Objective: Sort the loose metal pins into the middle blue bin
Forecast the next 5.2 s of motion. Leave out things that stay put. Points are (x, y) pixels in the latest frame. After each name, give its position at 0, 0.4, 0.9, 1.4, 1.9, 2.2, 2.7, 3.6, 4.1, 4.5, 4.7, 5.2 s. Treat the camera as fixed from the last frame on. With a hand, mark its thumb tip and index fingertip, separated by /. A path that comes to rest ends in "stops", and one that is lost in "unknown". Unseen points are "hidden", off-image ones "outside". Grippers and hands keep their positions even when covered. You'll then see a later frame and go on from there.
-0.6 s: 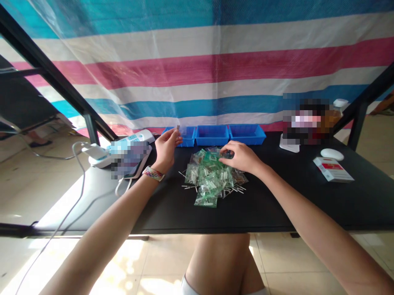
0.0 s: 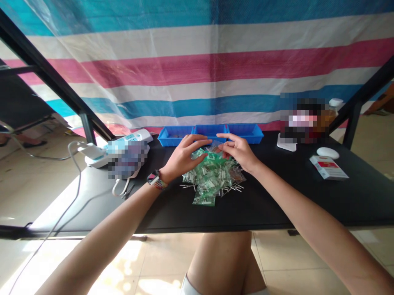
small clear zip bag: (217, 147) (211, 145) (209, 146) (211, 146) (177, 127) hidden hidden hidden hidden hidden hidden hidden
small green zip bag: hidden hidden hidden hidden hidden hidden (219, 152) (214, 147) (210, 144) (208, 147) (212, 143) (212, 144)
left hand: (206, 153)/(210, 143) (208, 151)/(208, 146) (208, 149)/(207, 141) (206, 149)/(208, 145) (175, 128)/(172, 127) (174, 130)/(170, 126) (176, 134)/(175, 130) (208, 151)/(206, 145) (204, 146)/(200, 140) (205, 146)/(201, 140) (205, 147)/(204, 138) (207, 150)/(207, 152)
right hand: (217, 146)/(215, 138) (218, 147)/(213, 140) (215, 150)/(212, 150) (218, 143)/(215, 147) (219, 160)/(219, 154) (226, 155)/(219, 152) (227, 150)/(223, 150) (221, 144)/(220, 142) (224, 152)/(216, 143) (217, 152)/(208, 149) (217, 144)/(218, 148) (221, 144)/(215, 142)

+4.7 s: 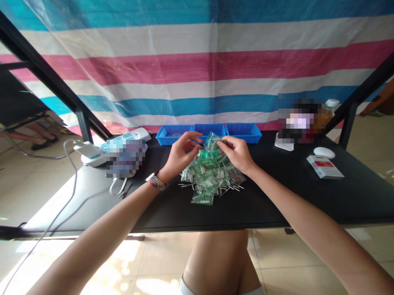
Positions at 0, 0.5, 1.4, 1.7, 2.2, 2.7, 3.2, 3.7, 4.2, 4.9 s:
small green zip bag: (211, 142) (211, 143) (213, 140) (249, 117) (243, 125) (236, 133) (236, 133) (236, 133) hidden hidden
small green zip bag: hidden hidden hidden hidden hidden (205, 144) (210, 143) (209, 146) (231, 127) hidden
left hand: (203, 146)/(203, 137) (205, 149)/(206, 151) (199, 141)/(204, 151) (201, 149)/(204, 148) (206, 160)/(210, 155) (199, 141)/(200, 144) (201, 146)/(204, 136) (205, 148)/(205, 148) (203, 149)/(205, 153) (208, 158)/(208, 160)
right hand: (216, 143)/(216, 147) (219, 143)/(214, 141) (222, 140)/(219, 140) (253, 120)/(250, 119) (227, 142)/(221, 140) (221, 151)/(202, 142) (214, 143)/(214, 150) (215, 148)/(210, 140) (232, 129)/(234, 130) (218, 158)/(219, 153)

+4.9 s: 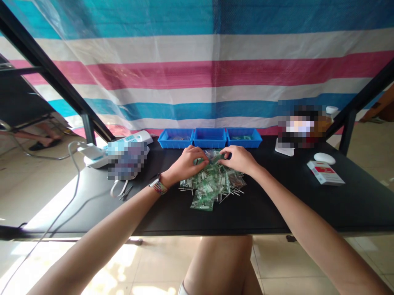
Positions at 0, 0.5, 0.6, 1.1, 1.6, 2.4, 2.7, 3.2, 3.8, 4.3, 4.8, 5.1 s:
small green zip bag: (215, 159) (217, 156) (215, 154) (211, 150) (210, 149) (210, 148) (209, 152) (241, 134) hidden hidden hidden hidden
small clear zip bag: hidden hidden hidden hidden hidden hidden hidden (212, 155) (211, 154) (213, 147) (214, 154) (211, 156)
left hand: (209, 162)/(209, 164) (206, 160)/(211, 157) (205, 158)/(212, 150) (208, 154)/(207, 154) (204, 147)/(203, 159) (205, 149)/(203, 154) (206, 149)/(202, 161) (203, 149)/(203, 160) (205, 155)/(205, 160) (205, 160)/(219, 155) (206, 163)/(216, 162) (206, 162)/(217, 161)
right hand: (219, 161)/(220, 156) (220, 153)/(223, 153) (219, 151)/(224, 150) (218, 148)/(216, 146) (216, 153)/(210, 150) (219, 155)/(209, 140) (216, 158)/(204, 153) (246, 133)/(245, 133) (218, 161)/(215, 159) (218, 146)/(219, 150) (215, 155)/(210, 145) (211, 158)/(208, 159)

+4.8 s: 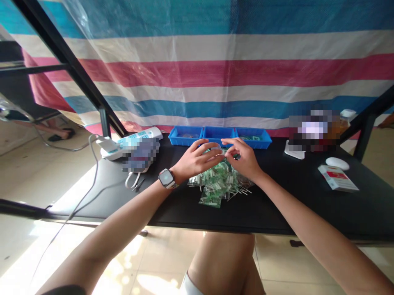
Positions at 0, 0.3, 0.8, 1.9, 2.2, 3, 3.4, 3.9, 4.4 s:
small clear zip bag: hidden hidden hidden (218, 152) (219, 152) (218, 148) (218, 149) (220, 149) (184, 127)
left hand: (214, 160)/(225, 160) (215, 160)/(226, 159) (213, 158)/(226, 153) (188, 132)/(183, 121) (191, 136)/(191, 127) (214, 151)/(215, 152) (217, 151)/(218, 143) (213, 151)/(219, 148) (185, 128)/(181, 125)
right hand: (224, 154)/(220, 143) (220, 157)/(217, 157) (223, 156)/(225, 161) (224, 160)/(218, 156) (225, 158)/(222, 159) (224, 151)/(218, 146) (223, 154)/(217, 152) (223, 147)/(221, 155) (226, 158)/(220, 154)

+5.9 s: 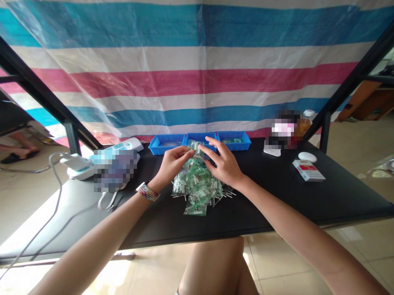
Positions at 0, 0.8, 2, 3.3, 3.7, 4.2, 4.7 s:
small green zip bag: (196, 147) (201, 154) (232, 141) hidden hidden hidden hidden
small clear zip bag: hidden hidden (224, 164) (218, 153) (206, 160) (200, 158) (206, 156)
left hand: (196, 152)/(193, 156) (196, 158)/(198, 157) (195, 162)/(198, 164) (197, 163)/(204, 155) (202, 163)/(202, 163) (199, 157)/(196, 155) (197, 162)/(207, 154)
right hand: (209, 158)/(197, 146) (208, 150)/(206, 159) (228, 157)/(227, 157) (216, 151)/(216, 149) (203, 159)/(202, 155) (206, 162)/(197, 158) (204, 155)/(204, 160)

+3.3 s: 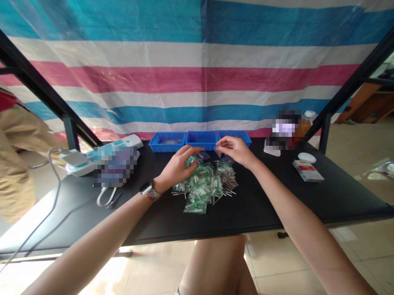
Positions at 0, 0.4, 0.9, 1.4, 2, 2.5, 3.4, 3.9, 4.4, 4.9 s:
small clear zip bag: (219, 152) (207, 158) (201, 156) (207, 154) (187, 146) hidden hidden (170, 139) stops
left hand: (197, 161)/(204, 153) (202, 161)/(203, 161) (200, 155)/(197, 153) (198, 160)/(208, 152) (187, 145)/(187, 148) (165, 135)/(166, 136) (182, 147)/(184, 137) (199, 161)/(206, 152) (200, 154)/(198, 146) (198, 159)/(205, 150)
right hand: (217, 149)/(217, 148) (204, 157)/(203, 154) (207, 160)/(198, 156) (205, 153)/(204, 158) (210, 149)/(206, 159) (216, 144)/(212, 153) (211, 160)/(210, 162) (208, 148)/(206, 149) (209, 158)/(198, 150) (205, 152)/(206, 156)

